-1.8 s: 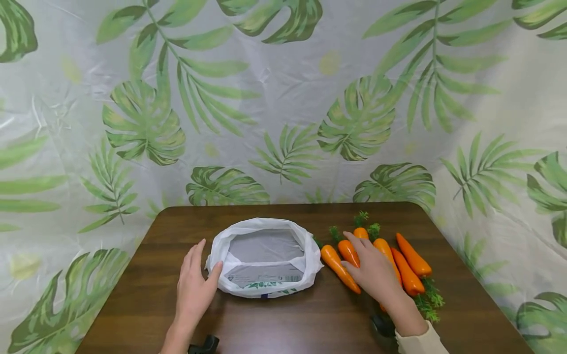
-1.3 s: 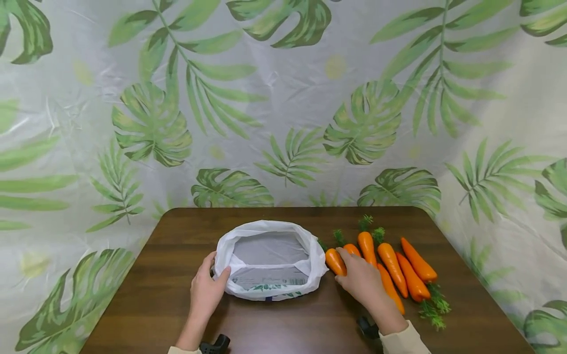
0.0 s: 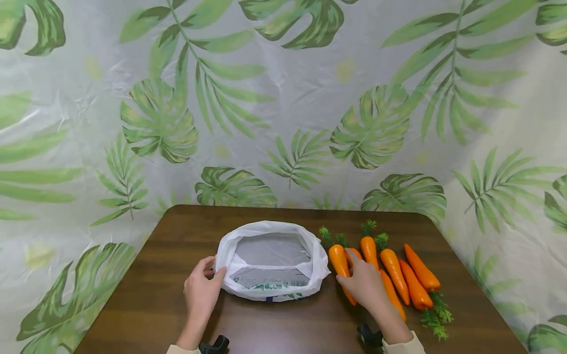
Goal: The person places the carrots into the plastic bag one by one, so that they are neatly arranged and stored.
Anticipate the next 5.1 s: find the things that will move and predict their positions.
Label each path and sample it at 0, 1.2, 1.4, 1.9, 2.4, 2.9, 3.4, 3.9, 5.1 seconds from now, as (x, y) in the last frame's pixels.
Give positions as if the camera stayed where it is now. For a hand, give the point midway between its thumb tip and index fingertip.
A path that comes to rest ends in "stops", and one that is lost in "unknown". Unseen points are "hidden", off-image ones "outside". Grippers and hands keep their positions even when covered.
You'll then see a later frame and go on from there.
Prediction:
orange carrot with green top: (342, 269) (319, 241) (305, 237) (277, 250) (271, 272) (273, 282) stops
right hand: (345, 259) (322, 238) (308, 236) (282, 250) (279, 274) (282, 281) (279, 278) (283, 262) (345, 244)

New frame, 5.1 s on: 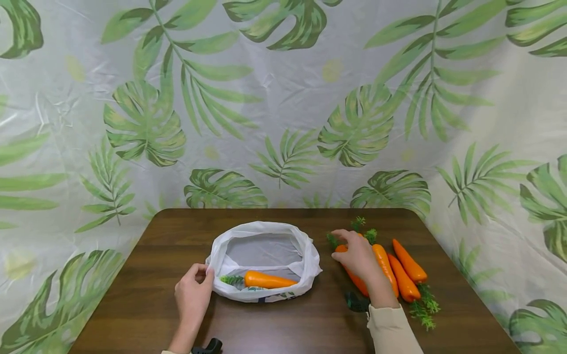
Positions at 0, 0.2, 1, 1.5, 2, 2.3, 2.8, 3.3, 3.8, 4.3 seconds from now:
reddish-orange carrot with green top: (353, 272) (353, 272) (345, 271) (343, 272) (343, 270) (344, 266) (344, 258) (342, 246) (332, 243) (313, 239)
right hand: (335, 242) (340, 245) (340, 255) (340, 257) (341, 253) (343, 250) (342, 242) (339, 234) (329, 231) (310, 228)

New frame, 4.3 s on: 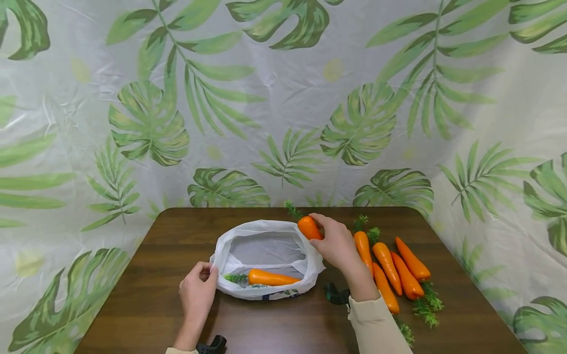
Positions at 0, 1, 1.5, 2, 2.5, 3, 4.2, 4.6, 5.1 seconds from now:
reddish-orange carrot with green top: (316, 237) (278, 239) (269, 256) (267, 263) (267, 267) (266, 267) (272, 268) stops
right hand: (313, 226) (275, 232) (267, 251) (267, 260) (267, 263) (269, 262) (285, 239) (314, 228) (340, 225)

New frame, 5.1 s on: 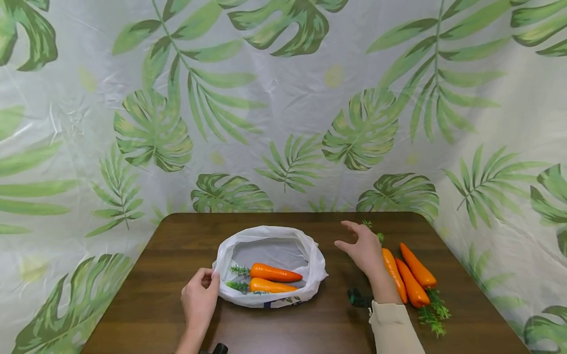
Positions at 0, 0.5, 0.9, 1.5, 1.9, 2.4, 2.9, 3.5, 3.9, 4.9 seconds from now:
orange carrot with green top: (366, 256) (366, 256) (366, 257) (357, 258) (356, 259) (356, 255) (347, 249) (330, 237) (315, 231) (278, 231)
right hand: (342, 231) (352, 235) (357, 239) (356, 246) (357, 248) (356, 243) (347, 235) (330, 227) (315, 225) (279, 227)

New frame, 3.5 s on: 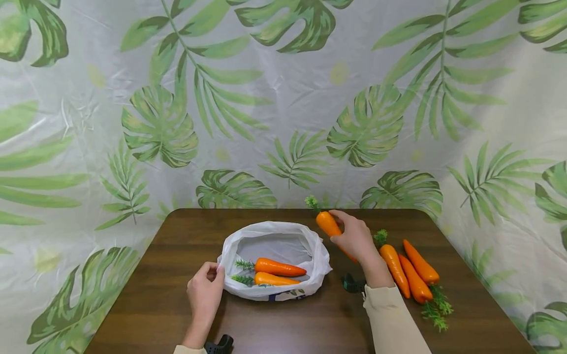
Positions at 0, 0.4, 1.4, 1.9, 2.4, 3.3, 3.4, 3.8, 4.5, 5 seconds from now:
orange carrot with green top: (335, 233) (320, 227) (284, 227) (276, 240) (278, 253) stops
right hand: (334, 223) (320, 221) (284, 223) (276, 235) (278, 248) (275, 247) (274, 245) (273, 237) (285, 224) (309, 211)

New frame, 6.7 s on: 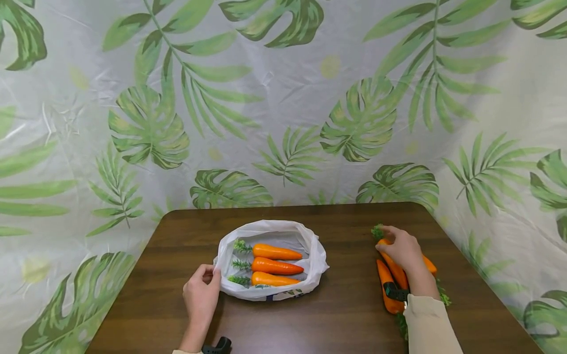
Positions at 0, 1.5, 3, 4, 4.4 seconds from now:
orange carrot with green top: (392, 264) (389, 260) (367, 246) (338, 233) (317, 224)
right hand: (380, 235) (381, 241) (357, 228) (329, 219) (311, 215)

